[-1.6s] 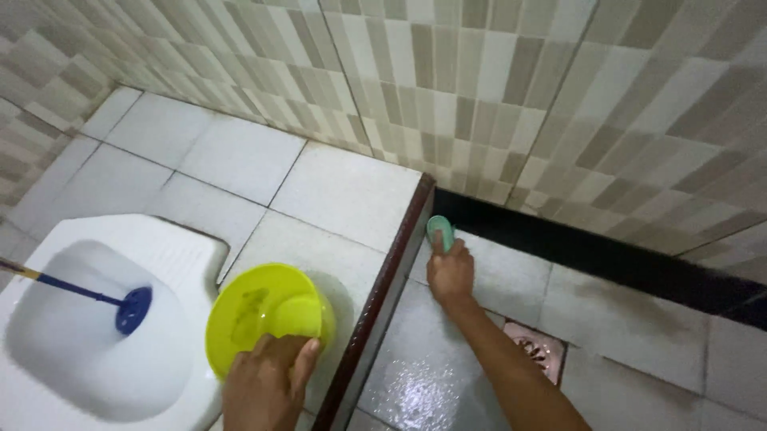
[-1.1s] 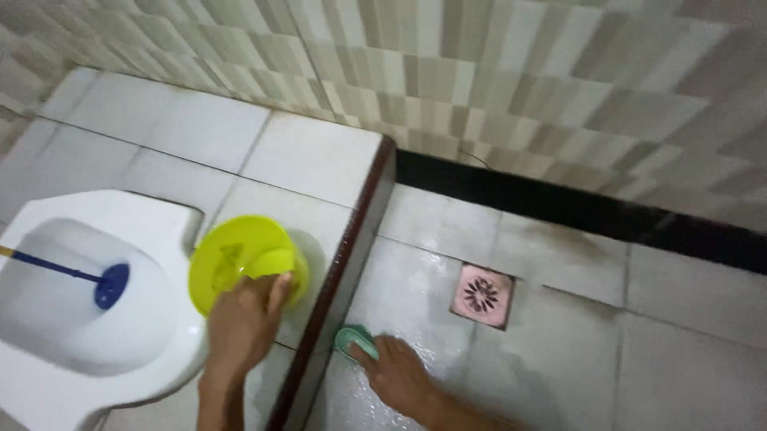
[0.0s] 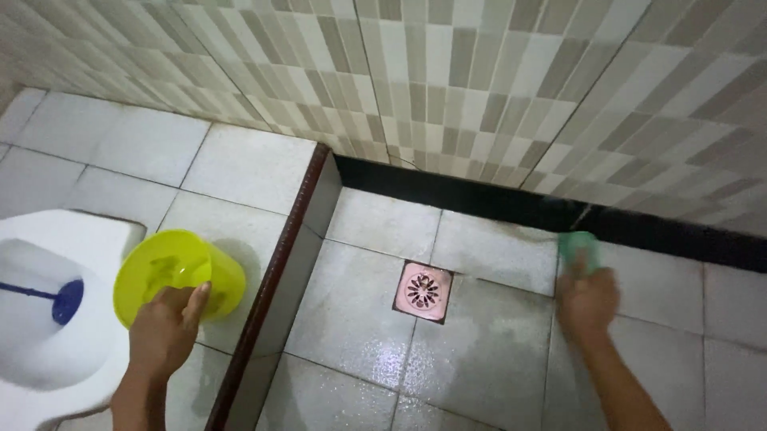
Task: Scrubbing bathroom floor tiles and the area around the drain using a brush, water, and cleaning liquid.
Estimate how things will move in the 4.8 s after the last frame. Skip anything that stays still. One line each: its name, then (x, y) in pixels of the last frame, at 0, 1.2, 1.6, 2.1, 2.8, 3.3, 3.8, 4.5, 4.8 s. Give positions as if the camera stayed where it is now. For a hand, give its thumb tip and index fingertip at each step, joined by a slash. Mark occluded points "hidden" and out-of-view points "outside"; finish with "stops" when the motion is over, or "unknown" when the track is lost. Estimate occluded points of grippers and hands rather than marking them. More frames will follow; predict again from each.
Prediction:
green scrub brush: (579, 256) (566, 262) (500, 253) (573, 317) (575, 276) (527, 288) (440, 333) (369, 307) (341, 400)
left hand: (204, 289)/(196, 317) (328, 410)/(328, 395) (353, 404)/(358, 390) (357, 405)/(358, 390) (389, 395)/(393, 377) (380, 397)/(384, 379) (331, 406)/(335, 387) (293, 410)/(297, 397) (275, 417)/(281, 402)
right hand: (561, 272)/(571, 260) (547, 290)/(550, 288) (493, 277)/(493, 256) (567, 342)/(562, 309) (574, 306)/(571, 277) (527, 309)/(526, 294) (439, 346)/(452, 336) (368, 321)/(380, 321) (342, 408)/(357, 398)

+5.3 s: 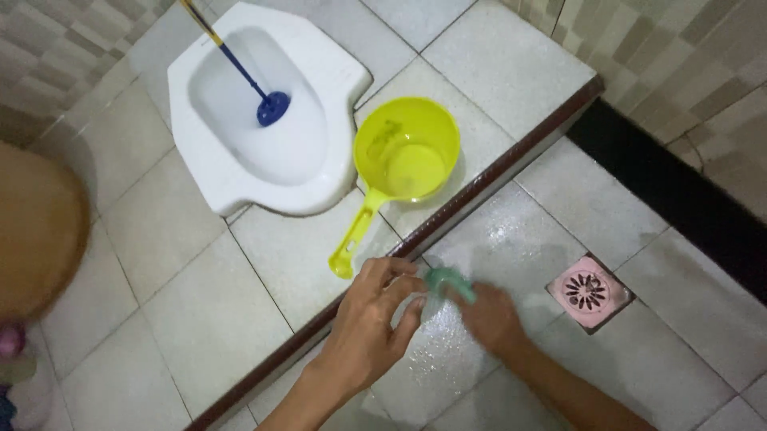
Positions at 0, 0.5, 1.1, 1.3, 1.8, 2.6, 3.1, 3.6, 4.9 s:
green scrub brush: (452, 286) (417, 305) (413, 291) (443, 249) (452, 244) (397, 274) (395, 275) (444, 229) (417, 287)
left hand: (421, 298)/(426, 285) (355, 245)/(363, 235) (345, 225)/(344, 217) (349, 226)/(349, 226) (349, 218)/(361, 239) (288, 209)/(316, 205) (280, 206)/(313, 200) (280, 212)/(304, 202) (282, 193)/(298, 179)
right hand: (467, 308)/(447, 285) (412, 301)/(431, 323) (406, 297)/(418, 313) (429, 256)/(426, 272) (439, 253)/(449, 246) (384, 289)/(414, 268) (396, 292)/(394, 289) (433, 243)/(472, 225) (418, 281)/(424, 304)

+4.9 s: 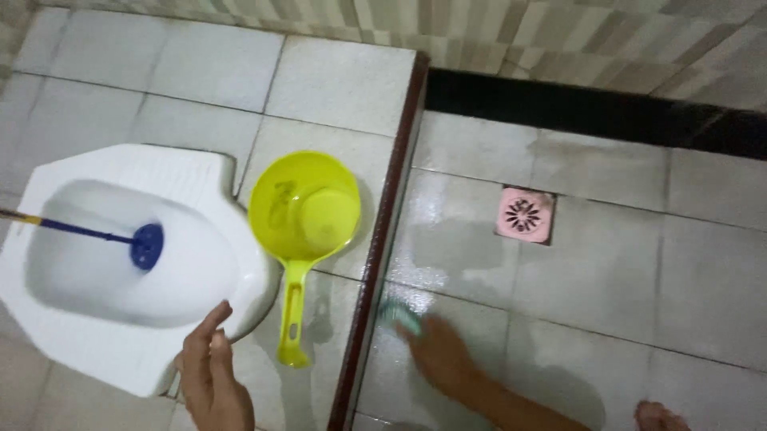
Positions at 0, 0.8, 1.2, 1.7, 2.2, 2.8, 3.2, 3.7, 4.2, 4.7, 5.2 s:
green scrub brush: (404, 318) (552, 254) (576, 226) (565, 242) (584, 235) (542, 183) (525, 201) (530, 219) (511, 232) (517, 249) (547, 237)
left hand: (218, 338)/(227, 310) (290, 296)/(292, 288) (291, 291)/(315, 296) (293, 288)/(317, 299) (307, 282)/(333, 294) (331, 252)/(276, 212) (475, 259)/(471, 226) (450, 273)/(450, 249) (452, 265)/(452, 245) (462, 273)/(465, 254) (471, 273)/(474, 254)
right hand: (402, 313)/(419, 329) (543, 288)/(543, 255) (566, 249)/(569, 219) (573, 263)/(561, 233) (590, 253)/(578, 221) (544, 218)/(541, 178) (520, 226)/(522, 192) (528, 247)/(530, 211) (507, 250)/(510, 216) (511, 268)/(513, 238) (550, 253)/(542, 251)

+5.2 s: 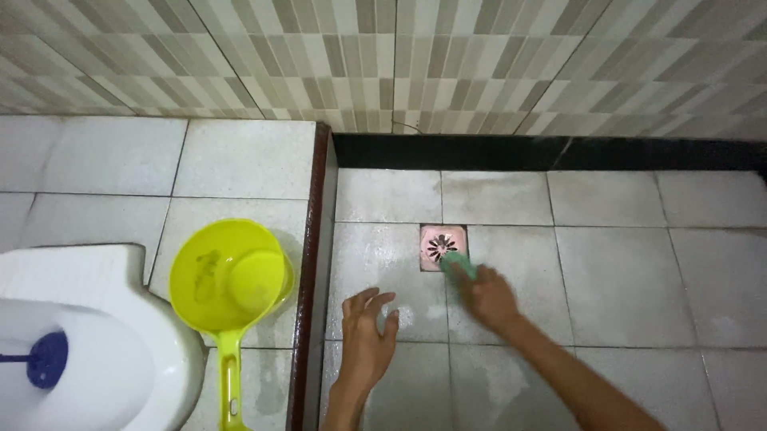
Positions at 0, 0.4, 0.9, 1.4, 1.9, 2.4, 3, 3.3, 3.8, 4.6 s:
green scrub brush: (459, 268) (462, 267) (457, 247) (452, 262) (470, 242) (482, 254) (488, 293) (498, 280) (518, 271) (495, 302)
left hand: (394, 317)/(395, 298) (382, 329)/(381, 311) (380, 331)/(381, 313) (375, 335)/(376, 318) (372, 336)/(374, 318) (376, 335)/(378, 317) (407, 306)/(412, 293) (459, 270)/(457, 252) (456, 257)/(458, 256) (434, 277)/(404, 234)
right hand: (464, 282)/(459, 281) (465, 288)/(452, 260) (458, 266)/(446, 241) (464, 277)/(444, 257) (476, 263)/(466, 234) (485, 278)/(479, 248) (490, 302)/(488, 271) (504, 287)/(495, 260) (524, 275)/(518, 246) (495, 320)/(488, 284)

